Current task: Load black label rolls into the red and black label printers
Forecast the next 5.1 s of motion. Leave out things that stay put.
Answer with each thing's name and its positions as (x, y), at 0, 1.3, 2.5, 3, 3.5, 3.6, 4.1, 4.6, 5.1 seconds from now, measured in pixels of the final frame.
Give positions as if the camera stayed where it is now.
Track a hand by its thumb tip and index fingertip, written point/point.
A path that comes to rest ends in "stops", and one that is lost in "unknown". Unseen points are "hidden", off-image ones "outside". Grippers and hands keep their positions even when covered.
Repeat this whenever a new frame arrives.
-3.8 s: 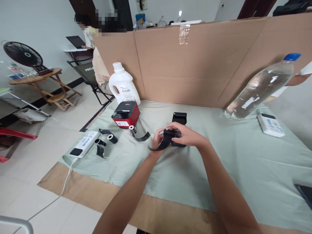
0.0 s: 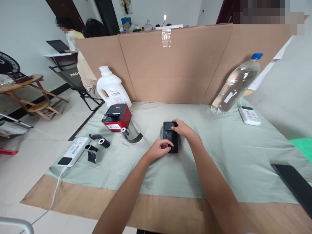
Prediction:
black label printer: (170, 136) (171, 136) (229, 129) (234, 133) stops
red label printer with black lid: (117, 118) (117, 118) (117, 118) (117, 118) (119, 109) (127, 104) (181, 130) (178, 132) (177, 132)
left hand: (171, 149)/(173, 147) (170, 149)/(173, 149) (176, 153)/(180, 146) (101, 115)/(103, 113) (109, 110)/(111, 108) (118, 108)/(118, 104) (173, 137)/(167, 125) (168, 138)/(164, 127) (167, 138)/(164, 128)
right hand: (172, 127)/(171, 122) (170, 129)/(172, 122) (215, 126)/(227, 116) (131, 120)/(130, 115) unknown

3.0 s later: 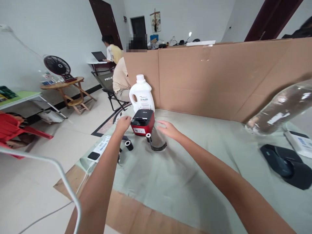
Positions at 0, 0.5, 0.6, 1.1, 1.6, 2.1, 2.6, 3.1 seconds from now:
red label printer with black lid: (143, 122) (147, 115) (158, 112) (215, 148) (210, 150) stops
left hand: (132, 118)/(133, 117) (140, 115)/(141, 113) (150, 115)/(149, 111) (206, 155)/(199, 140) (201, 155)/(194, 141) (199, 156)/(195, 143) (199, 156)/(200, 155) (200, 156)/(199, 151)

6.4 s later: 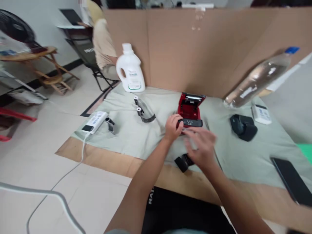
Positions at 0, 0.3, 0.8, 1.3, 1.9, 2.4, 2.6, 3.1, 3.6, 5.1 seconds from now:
black label roll: (182, 163) (182, 164) (213, 144) (212, 116) (197, 114) (189, 117) (189, 117) (190, 116) hidden hidden
left hand: (182, 123)/(183, 121) (181, 123)/(182, 121) (181, 123)/(182, 121) (181, 123)/(182, 121) (181, 123)/(183, 121) (181, 124)/(183, 117) (182, 123)/(185, 119) (187, 128)/(189, 125) (188, 131)/(193, 129) (141, 114)/(139, 110)
right hand: (187, 142)/(184, 137) (187, 172)/(187, 167) (215, 145)/(208, 140) (208, 119)/(206, 112) (200, 118)/(197, 112) (195, 117)/(189, 113) (193, 116)/(188, 113) (205, 109)/(204, 101) (201, 114)/(200, 109) (202, 119)/(198, 114)

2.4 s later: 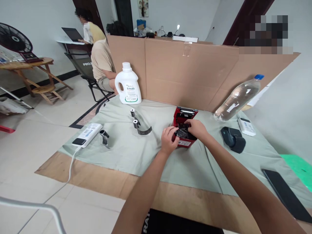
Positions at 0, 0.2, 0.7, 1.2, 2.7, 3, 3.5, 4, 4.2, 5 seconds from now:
red label printer with black lid: (184, 129) (185, 129) (186, 128) (185, 130) (184, 131) (184, 131) (183, 132) (184, 131) (183, 128) (127, 107)
black label roll with long curled tail: (136, 123) (136, 123) (136, 123) (136, 123) (135, 122) (127, 126) (115, 145) stops
white roll with black label tail: (133, 112) (133, 112) (133, 112) (133, 112) (133, 112) (134, 116) (130, 128) stops
left hand: (177, 135)/(179, 128) (178, 134)/(181, 131) (183, 140)/(185, 136) (185, 142)/(188, 140) (138, 125)/(136, 121) (130, 129)/(130, 126) (117, 146)/(117, 140) (157, 130)/(156, 128) (176, 125)/(178, 121) (118, 104)/(122, 103)
right hand: (190, 128)/(184, 124) (188, 127)/(183, 124) (198, 121)/(197, 113) (195, 126)/(194, 120) (196, 130)/(192, 125) (196, 130)/(192, 125) (195, 130)/(192, 125) (195, 137)/(193, 128) (183, 141)/(189, 128) (126, 115)/(134, 104)

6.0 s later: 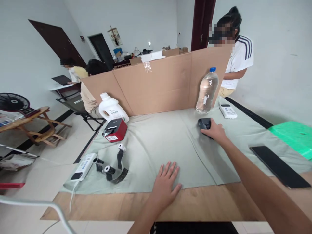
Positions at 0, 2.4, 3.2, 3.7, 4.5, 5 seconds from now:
black label printer: (205, 126) (170, 138) (170, 139) (170, 139) (167, 137) (167, 137)
left hand: (181, 185)/(180, 167) outside/(238, 233) outside unknown
right hand: (200, 130)/(211, 120) (155, 134)/(162, 123) (158, 136)/(164, 123) (158, 134)/(164, 124) (172, 128)/(169, 127) (173, 131)/(170, 131)

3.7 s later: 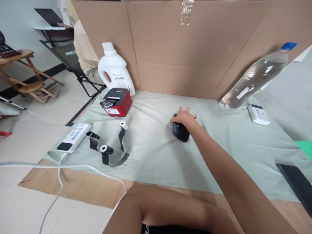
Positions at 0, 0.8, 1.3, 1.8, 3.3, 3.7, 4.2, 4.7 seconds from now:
black label printer: (181, 130) (181, 126) (180, 127) (179, 127) (179, 125) (179, 123) stops
black label roll: hidden hidden hidden hidden (181, 120) (177, 111) (75, 143) (108, 134)
right hand: (171, 121)/(180, 111) (193, 120)/(187, 117) (191, 123)/(186, 121) (191, 123)/(185, 123) (190, 125)/(186, 122) stops

